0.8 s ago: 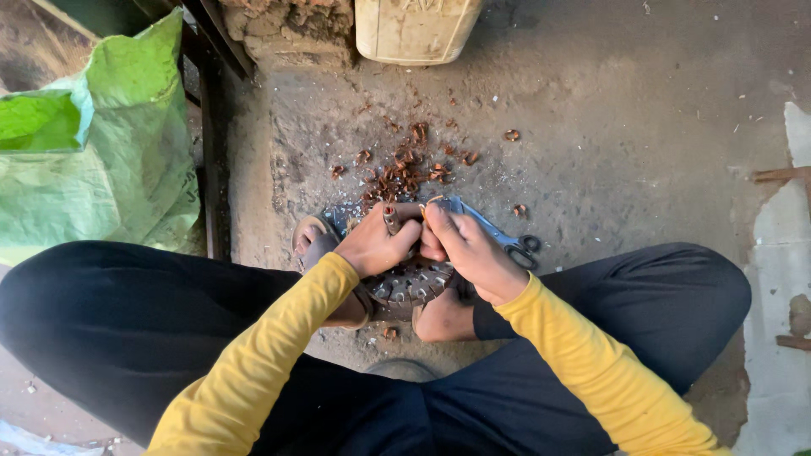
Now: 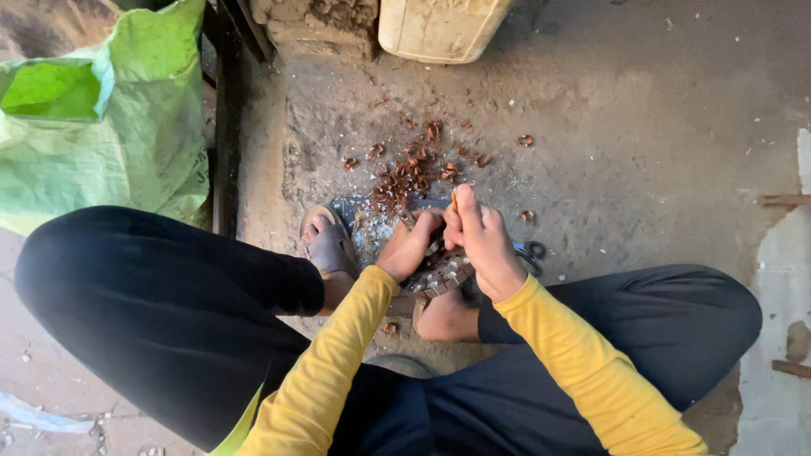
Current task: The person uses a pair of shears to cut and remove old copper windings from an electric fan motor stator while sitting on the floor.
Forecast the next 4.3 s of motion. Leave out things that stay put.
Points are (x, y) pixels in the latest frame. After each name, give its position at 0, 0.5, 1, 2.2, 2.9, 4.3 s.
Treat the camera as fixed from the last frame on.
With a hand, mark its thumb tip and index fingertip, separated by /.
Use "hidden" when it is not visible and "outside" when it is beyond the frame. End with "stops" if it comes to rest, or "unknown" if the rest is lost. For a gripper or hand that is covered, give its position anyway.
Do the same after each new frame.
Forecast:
round metal fan motor stator: (437, 263) (448, 251) (423, 229) (425, 244) (420, 232) (454, 208)
small piece of copper winding: (454, 200) (533, 164) hidden hidden hidden hidden
left hand: (431, 214)/(449, 228) (433, 210)/(455, 216) (413, 195)/(424, 184) (425, 219)/(431, 197) (424, 213)/(417, 184) (461, 198)/(436, 168)
right hand: (464, 189)/(455, 226) (572, 160)/(537, 191) (509, 182)/(510, 202) (443, 210)/(442, 220) (438, 234)/(432, 207) (486, 199)/(457, 188)

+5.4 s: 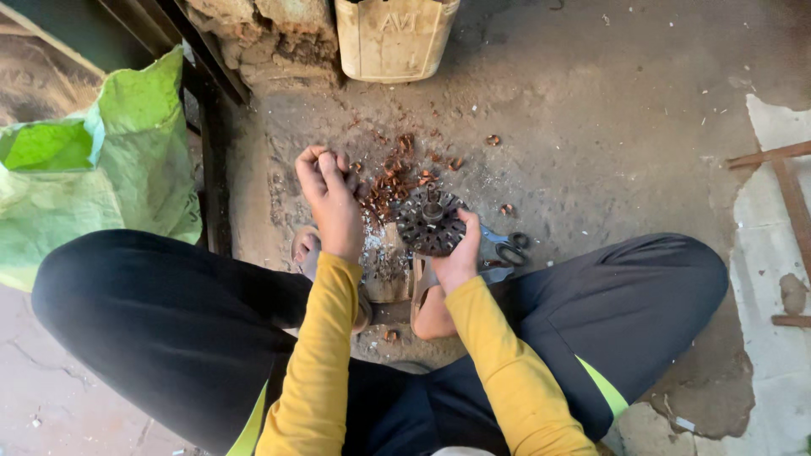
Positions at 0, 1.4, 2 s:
round metal fan motor stator: (431, 222) (398, 251) (386, 251)
left hand: (328, 154)/(328, 151) (349, 175)/(362, 173) (316, 184)/(314, 180)
right hand: (463, 211)/(445, 205) (401, 226)/(403, 219) (370, 216)/(363, 222)

